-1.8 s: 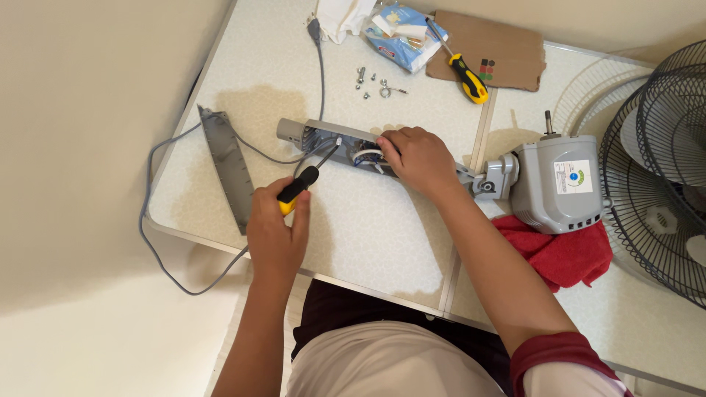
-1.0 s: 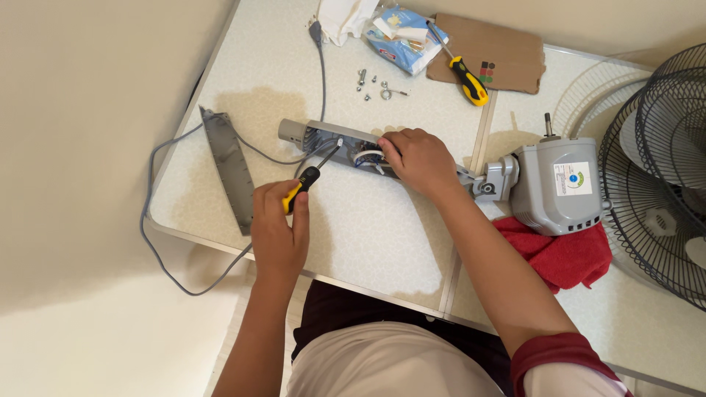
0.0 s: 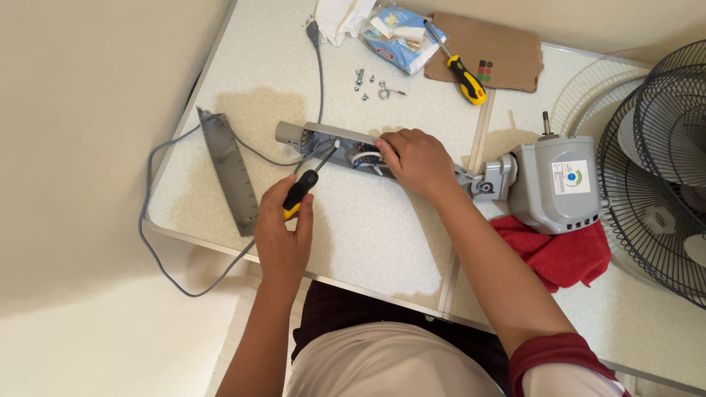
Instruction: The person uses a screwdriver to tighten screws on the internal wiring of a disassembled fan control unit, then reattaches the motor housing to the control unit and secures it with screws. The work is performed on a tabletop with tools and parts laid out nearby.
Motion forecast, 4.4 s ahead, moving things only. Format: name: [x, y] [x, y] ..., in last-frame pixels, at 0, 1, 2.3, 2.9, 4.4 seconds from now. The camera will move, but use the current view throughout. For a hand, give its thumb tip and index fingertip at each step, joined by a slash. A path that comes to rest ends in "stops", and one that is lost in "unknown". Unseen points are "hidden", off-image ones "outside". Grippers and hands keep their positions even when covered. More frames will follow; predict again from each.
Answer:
black and yellow screwdriver: [307, 181] [310, 188] [321, 183] [311, 179] [308, 179]
left hand: [310, 198]/[293, 178] [315, 200]/[293, 189] [313, 207]/[316, 180] [300, 201]/[284, 188] [294, 202]/[280, 186]

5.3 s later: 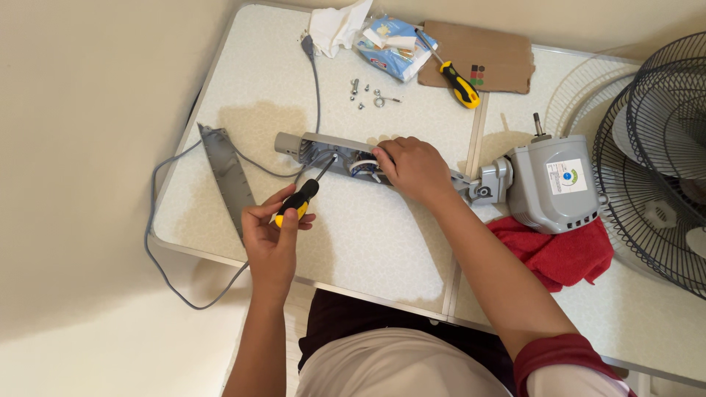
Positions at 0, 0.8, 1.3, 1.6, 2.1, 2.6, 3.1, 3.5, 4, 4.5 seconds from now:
black and yellow screwdriver: [307, 191] [310, 192] [308, 199] [315, 201] [327, 211] [339, 224] [336, 225] [334, 237] [371, 229] [366, 211]
left hand: [292, 209]/[280, 205] [313, 221]/[299, 191] [313, 213]/[288, 208] [321, 218]/[316, 207] [338, 241]/[334, 228] [346, 266]/[350, 255] [352, 263]/[354, 247] [329, 269]/[338, 251] [358, 259]/[368, 232] [345, 232]/[360, 212]

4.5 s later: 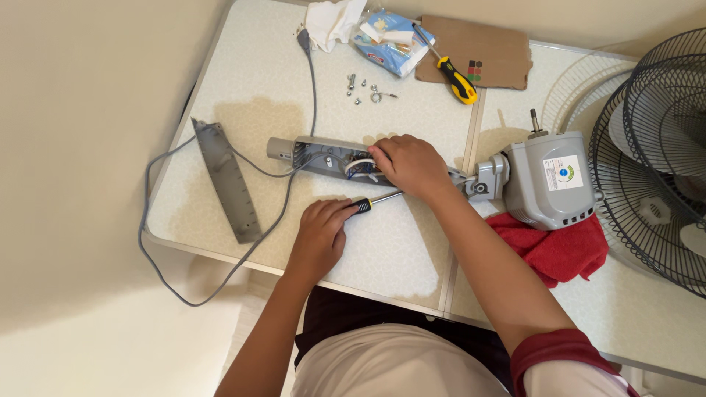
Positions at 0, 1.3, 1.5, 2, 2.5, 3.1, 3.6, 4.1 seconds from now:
small white cord clamp with screw: [329, 162] [330, 156] [329, 156] [327, 162] [347, 115] [356, 100] [366, 112] [366, 112]
left hand: [341, 228]/[355, 208] [332, 159]/[325, 158] [332, 158]/[326, 160] [329, 163]/[324, 162] [348, 119]/[346, 112] [353, 102]/[353, 98] [355, 105]/[356, 91] [357, 201]/[357, 186]

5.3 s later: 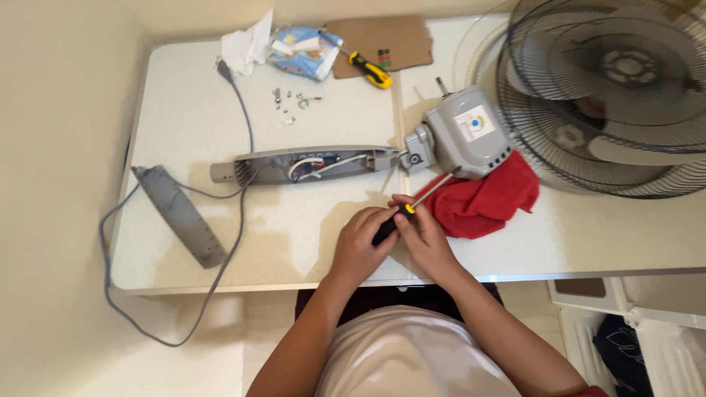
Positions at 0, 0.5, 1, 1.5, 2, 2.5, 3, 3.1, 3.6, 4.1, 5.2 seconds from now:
black and yellow screwdriver: [407, 210] [489, 199] [515, 197] [502, 171] [498, 174] [487, 169] [473, 160] [473, 161] [486, 162] [514, 157] [499, 171]
gray fan control column: [306, 165] [306, 165] [306, 165] [306, 165] [306, 165] [295, 161] [288, 160] [289, 161] [297, 158] [307, 159] [298, 162]
gray fan motor housing: [467, 131] [467, 131] [467, 131] [454, 144] [451, 145] [444, 134] [436, 121] [437, 122] [447, 127] [460, 150] [445, 149]
left hand: [398, 232]/[394, 208] [399, 234]/[400, 219] [417, 194]/[404, 166] [452, 127]/[425, 126] [448, 138]/[431, 118] [442, 143]/[426, 100] [436, 155]/[430, 90] [436, 157]/[435, 89] [439, 162]/[445, 93] [437, 176]/[459, 121] [410, 184]/[413, 126]
right hand: [398, 219]/[394, 199] [477, 202]/[479, 185] [497, 185]/[509, 173] [480, 169]/[501, 167] [471, 175]/[497, 171] [460, 172]/[486, 167] [450, 161]/[467, 160] [451, 161]/[468, 161] [471, 159]/[479, 158] [483, 151]/[507, 148] [471, 163]/[496, 161]

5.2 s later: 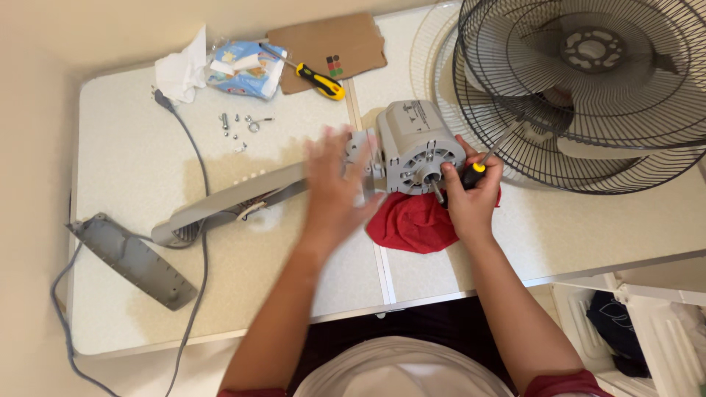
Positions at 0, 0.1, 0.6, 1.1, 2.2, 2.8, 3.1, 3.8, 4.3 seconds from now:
left hand: [381, 198]/[372, 141] [345, 197]/[325, 132] [300, 192]/[293, 169] [303, 198]/[294, 166] [316, 212]/[309, 176] [335, 194]/[323, 163] [345, 181]/[339, 162] [342, 183]/[339, 163] [347, 192]/[340, 170]

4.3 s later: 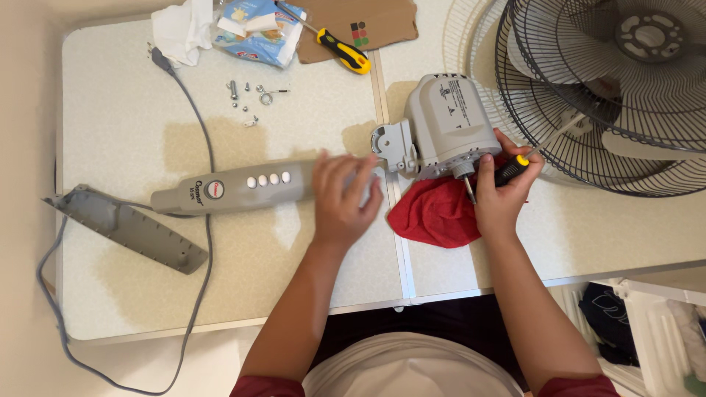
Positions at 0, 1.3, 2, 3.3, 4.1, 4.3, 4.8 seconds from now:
black and yellow screwdriver: [521, 161] [527, 187] [507, 189] [502, 223] [495, 202] [493, 202] [518, 204]
left hand: [378, 178]/[375, 155] [426, 215]/[426, 204] [425, 204]/[420, 180] [441, 184]/[442, 147] [422, 169]/[441, 145] stops
right hand: [487, 158]/[513, 149] [502, 187]/[525, 166] [484, 195]/[506, 172] [496, 238]/[508, 211] [488, 221]/[494, 194] [488, 222]/[494, 196] [502, 215]/[521, 198]

